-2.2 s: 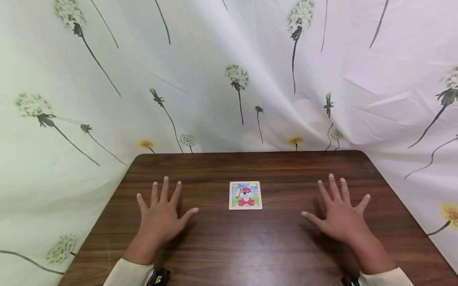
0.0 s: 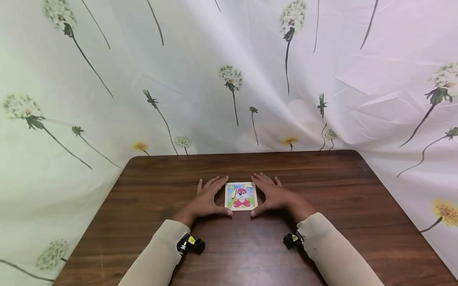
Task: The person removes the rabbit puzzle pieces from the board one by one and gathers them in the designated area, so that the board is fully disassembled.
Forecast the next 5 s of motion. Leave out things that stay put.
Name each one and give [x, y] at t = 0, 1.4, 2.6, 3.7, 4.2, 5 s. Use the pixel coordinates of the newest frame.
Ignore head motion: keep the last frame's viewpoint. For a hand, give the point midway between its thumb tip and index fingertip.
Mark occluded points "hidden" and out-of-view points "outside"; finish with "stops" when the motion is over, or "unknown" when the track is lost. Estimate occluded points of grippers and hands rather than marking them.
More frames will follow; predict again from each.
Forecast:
right hand: [242, 193] [241, 196] [225, 185] stops

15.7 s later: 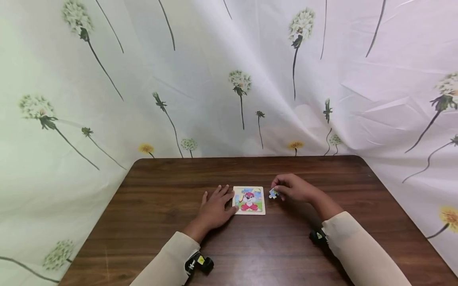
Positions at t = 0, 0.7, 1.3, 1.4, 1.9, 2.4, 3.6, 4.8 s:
blue and green corner puzzle piece: [273, 193] [283, 194] [285, 192] [284, 192] [281, 191] [280, 190] [278, 192] [278, 194]
right hand: [264, 189] [274, 190] [276, 191] [276, 190] [273, 187] [272, 187] [270, 186] [243, 186]

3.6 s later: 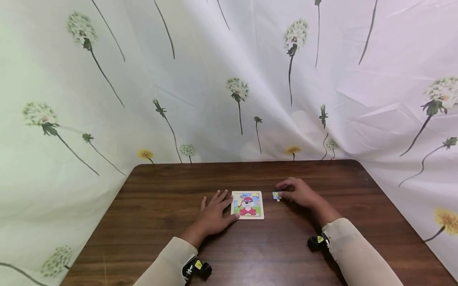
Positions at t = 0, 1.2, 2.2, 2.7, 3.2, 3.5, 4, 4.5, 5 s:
right hand: [268, 190] [241, 190] [233, 197] [232, 198] [233, 197] [233, 196] [235, 196] [237, 195] [237, 191]

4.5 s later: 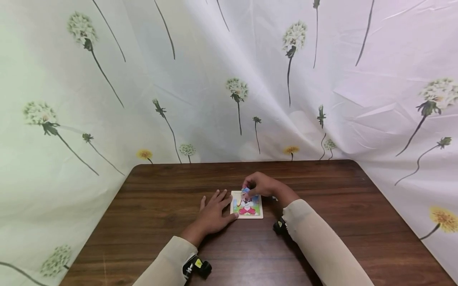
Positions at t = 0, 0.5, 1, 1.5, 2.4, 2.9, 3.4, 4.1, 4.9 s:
blue and pink edge puzzle piece: [246, 191] [247, 188] [250, 186] [256, 186] [265, 183] [275, 183] [284, 187] [290, 190] [289, 193]
right hand: [236, 194] [236, 191] [239, 187] [248, 184] [255, 184] [264, 184] [274, 187] [279, 190] [278, 192]

